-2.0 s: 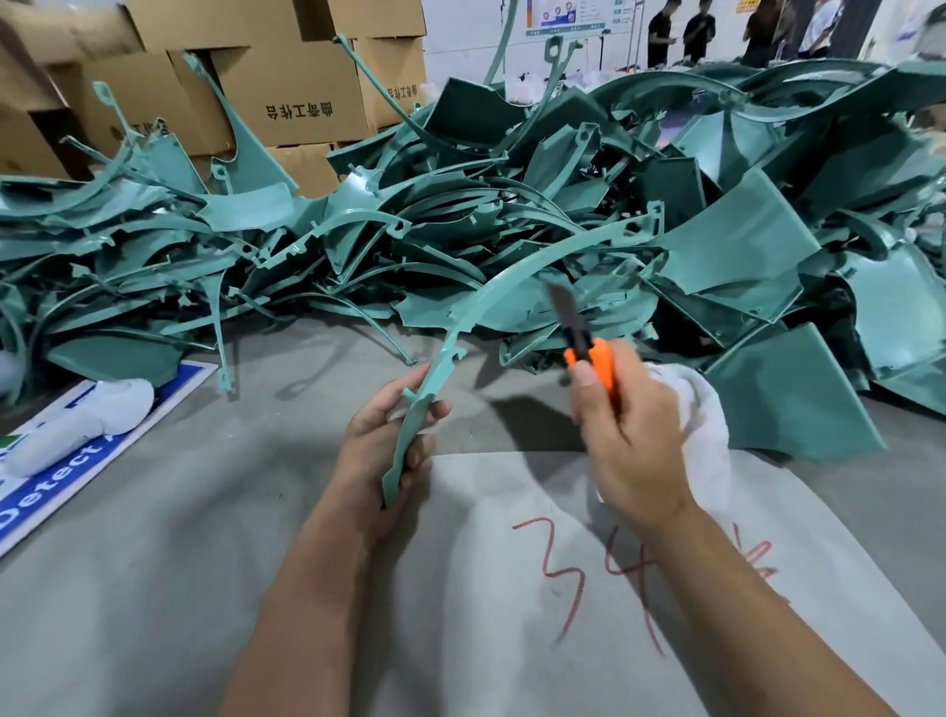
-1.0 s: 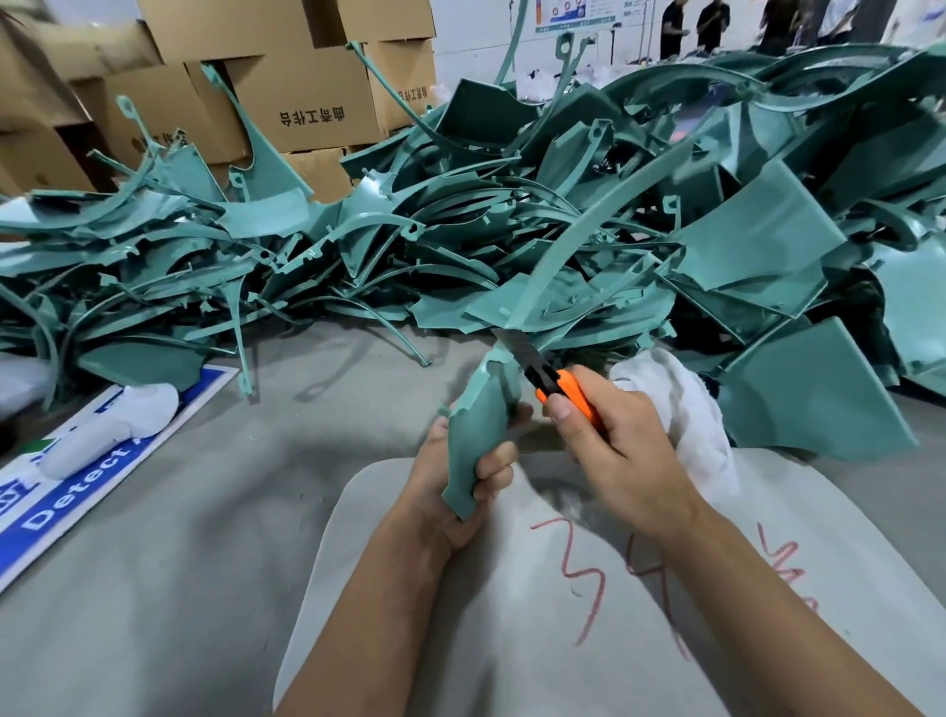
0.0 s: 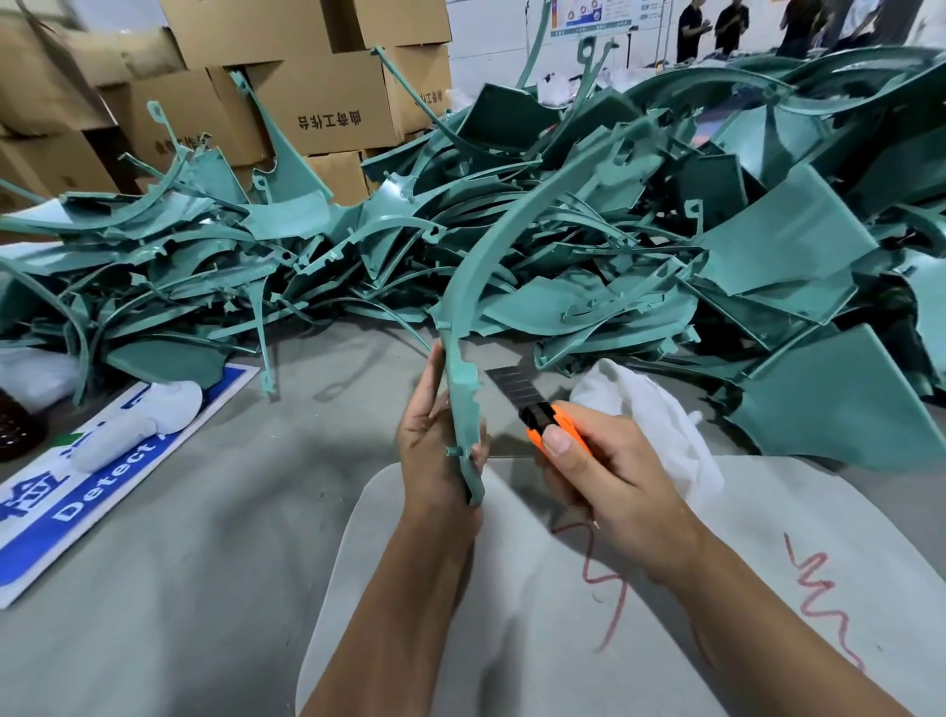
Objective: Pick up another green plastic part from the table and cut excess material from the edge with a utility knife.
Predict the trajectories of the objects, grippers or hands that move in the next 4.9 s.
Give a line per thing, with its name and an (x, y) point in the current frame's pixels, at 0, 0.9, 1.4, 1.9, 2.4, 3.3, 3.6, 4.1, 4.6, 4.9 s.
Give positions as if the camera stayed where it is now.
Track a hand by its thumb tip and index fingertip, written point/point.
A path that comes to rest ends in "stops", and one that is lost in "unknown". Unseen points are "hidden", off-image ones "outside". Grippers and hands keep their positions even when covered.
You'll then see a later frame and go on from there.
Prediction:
green curved plastic part: (463, 387) (480, 399) (480, 410) (477, 406) (494, 420) (508, 417) (502, 417) (493, 413) (491, 402) (496, 387)
orange utility knife: (554, 429) (555, 420) (543, 422) (566, 402) (557, 420) (558, 418) (557, 422) (553, 428) (534, 443) (552, 421)
left hand: (470, 383)/(451, 372) (466, 395)/(505, 412) (468, 414)/(502, 424) (467, 393)/(514, 399) (499, 407)/(539, 426) (527, 412)/(549, 424) (524, 408)/(542, 423) (512, 416)/(532, 426) (493, 414)/(515, 430) (488, 415)/(494, 400)
right hand: (537, 414)/(540, 460) (544, 416)/(529, 442) (533, 424)/(521, 452) (553, 395)/(542, 427) (543, 412)/(551, 437) (550, 413)/(563, 438) (546, 417)/(562, 442) (540, 424)/(552, 443) (519, 446)/(538, 461) (544, 421)/(563, 443)

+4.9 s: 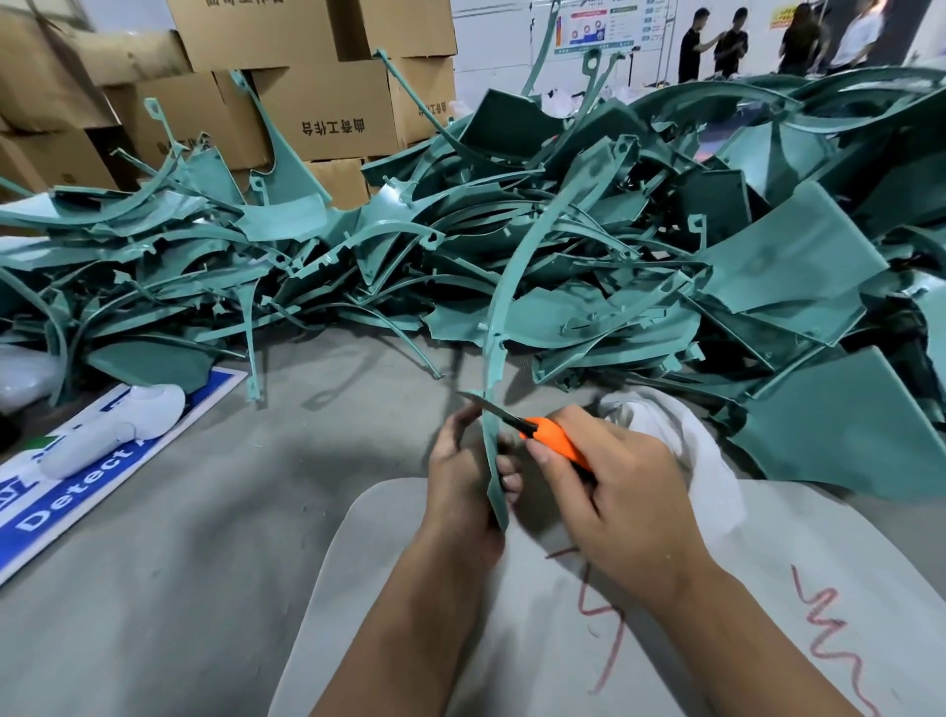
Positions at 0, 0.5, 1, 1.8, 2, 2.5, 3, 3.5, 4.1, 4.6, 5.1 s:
green curved plastic part: (492, 399) (450, 368) (456, 372) (438, 385) (424, 380) (424, 363) (490, 370) (539, 377) (438, 292) (481, 360) (533, 397)
orange utility knife: (550, 438) (552, 455) (587, 422) (559, 467) (542, 488) (546, 474) (582, 447) (680, 416) (650, 442) (673, 406) (660, 384)
left hand: (483, 428)/(489, 413) (417, 424)/(403, 372) (409, 379)/(409, 379) (401, 392)/(397, 397) (387, 391)/(381, 400) (393, 377)/(392, 391) (456, 380)/(464, 380) (458, 426)/(453, 317) (388, 359)/(377, 360) (461, 415)/(464, 426) (497, 426)/(487, 458)
right hand: (541, 438)/(561, 461) (527, 454)/(541, 478) (571, 417)/(604, 453) (532, 467)/(562, 491) (515, 489)/(547, 512) (521, 472)/(545, 496) (536, 448)/(549, 446) (605, 403)/(630, 421) (652, 368)/(569, 403) (664, 384)/(646, 421) (648, 372)/(665, 419)

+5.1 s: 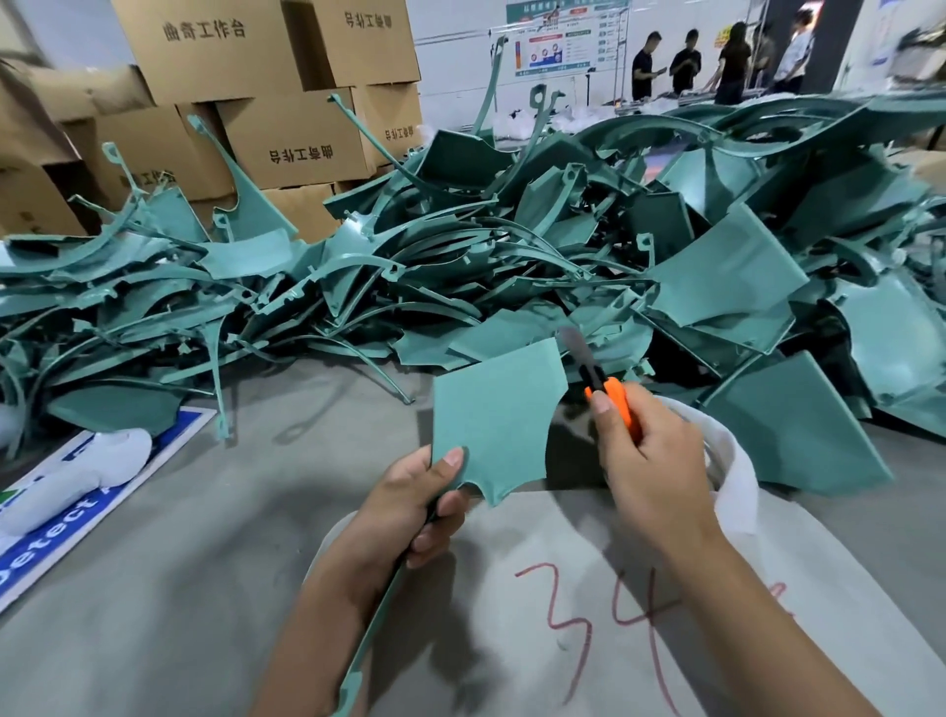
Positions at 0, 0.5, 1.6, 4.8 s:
green curved plastic part: (495, 421) (475, 403) (424, 406) hidden
orange utility knife: (610, 402) (616, 412) (509, 488) (569, 451)
left hand: (462, 451)/(454, 483) (446, 436)/(445, 465) (365, 434)/(366, 380) unknown
right hand: (599, 391)/(618, 435) (600, 394)/(599, 435) (498, 487)/(505, 503) (548, 441)/(588, 481)

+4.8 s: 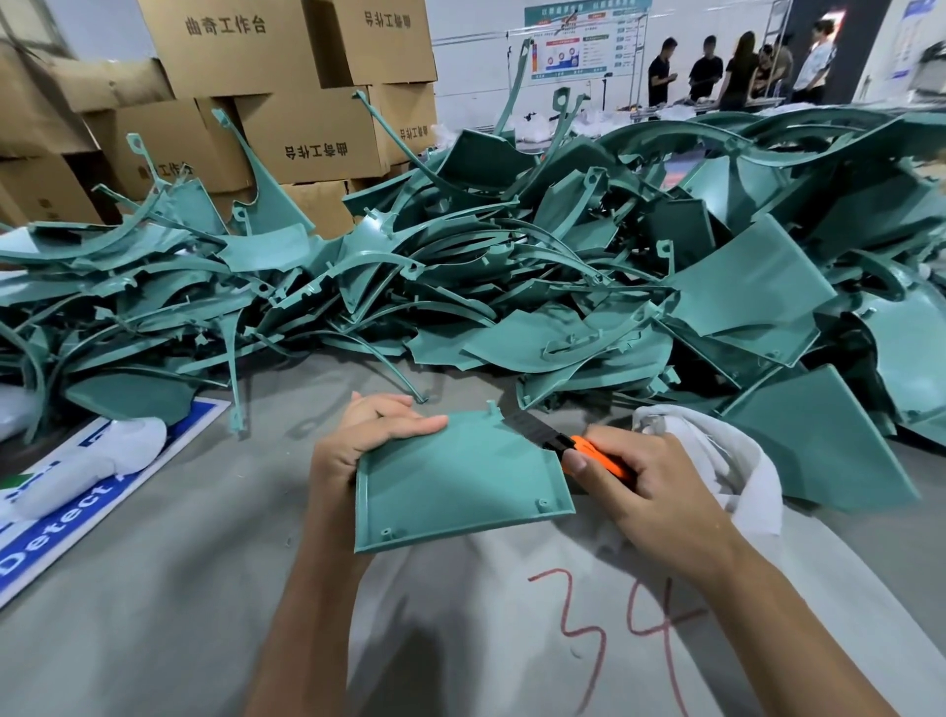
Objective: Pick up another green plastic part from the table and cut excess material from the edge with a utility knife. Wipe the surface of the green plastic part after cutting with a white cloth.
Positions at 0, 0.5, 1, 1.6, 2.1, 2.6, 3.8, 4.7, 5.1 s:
green curved plastic part: hidden hidden (425, 452) (307, 442) (463, 407) (497, 419) (532, 466) (463, 423) (529, 478)
orange utility knife: (594, 457) (600, 458) (595, 449) (502, 552) (609, 551) stops
white cloth: (724, 466) (724, 466) (724, 466) (724, 466) (701, 464) (646, 481) (666, 521) (622, 515) (663, 500)
right hand: (567, 446)/(607, 488) (585, 436)/(630, 486) (584, 432)/(619, 484) (502, 510)/(533, 510) (670, 468)/(693, 426) (604, 437)/(613, 437) (601, 443)/(643, 486) (564, 438)/(570, 458) (660, 391)/(577, 419)

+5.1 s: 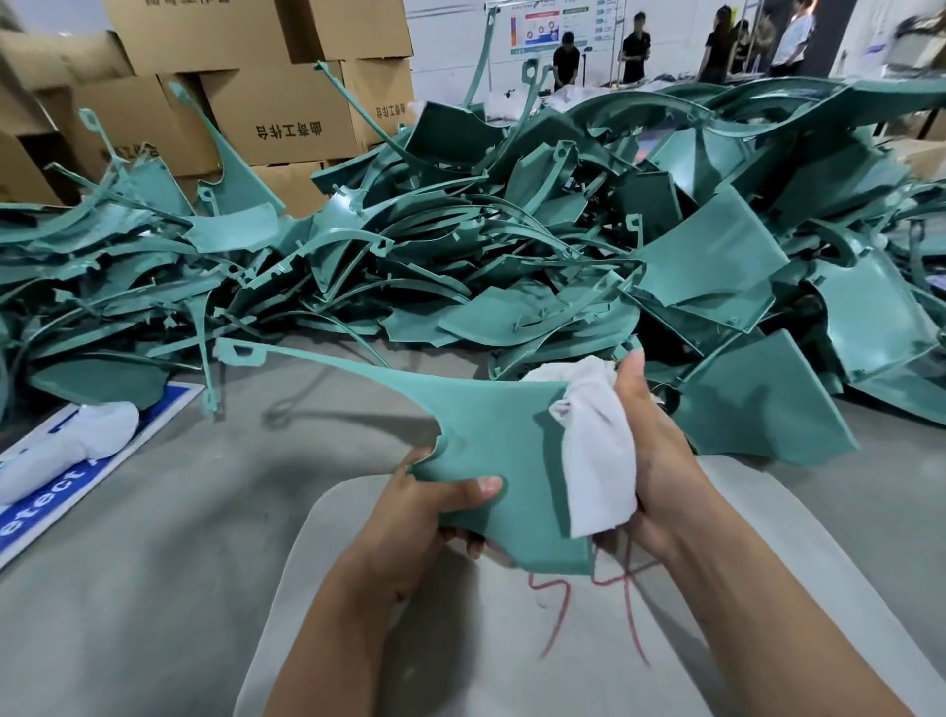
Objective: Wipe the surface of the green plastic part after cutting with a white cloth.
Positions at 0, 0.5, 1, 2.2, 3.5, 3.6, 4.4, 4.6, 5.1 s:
green curved plastic part: (495, 444) (459, 409) (439, 385) (469, 432) (470, 449) (471, 451) (450, 448) (454, 443) (389, 372)
white cloth: (594, 441) (550, 463) (510, 491) (582, 455) (672, 395) (701, 389) (683, 399) stops
left hand: (501, 485)/(502, 461) (480, 456)/(465, 422) (427, 414)/(427, 395) (441, 450)/(451, 413) (466, 486)/(460, 439) (464, 498)/(461, 447) (431, 456)/(418, 423) (449, 463)/(454, 427) (398, 400)/(389, 386)
right hand: (617, 355)/(543, 387) (554, 383)/(507, 402) (487, 425)/(476, 465) (582, 371)/(533, 417) (669, 337)/(670, 371) (708, 328)/(699, 351) (659, 357)/(680, 376) (666, 344)/(680, 371) (749, 335)/(698, 354)

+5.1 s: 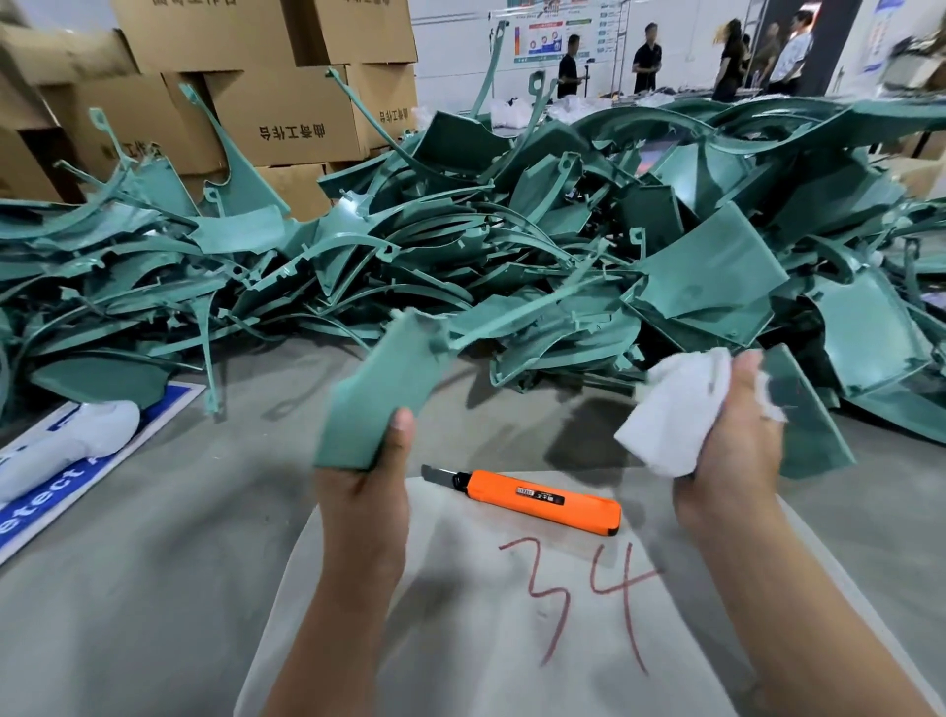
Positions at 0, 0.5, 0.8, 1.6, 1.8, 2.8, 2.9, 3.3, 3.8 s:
green curved plastic part: (396, 377) (612, 489) (567, 461) (473, 408) (514, 438) (494, 436) (478, 433) (477, 434) (429, 396)
white cloth: (683, 409) (673, 404) (648, 418) (615, 443) (608, 449) (598, 474) (582, 464) (565, 466) (501, 503)
left hand: (404, 405)/(395, 392) (591, 484)/(612, 423) (501, 430)/(522, 435) (440, 417)/(471, 426) (471, 421)/(494, 419) (450, 423)/(470, 408) (435, 420)/(455, 410) (436, 417)/(438, 417) (367, 419)/(375, 414)
right hand: (750, 349)/(700, 365) (608, 373)/(624, 390) (626, 375)/(610, 400) unknown

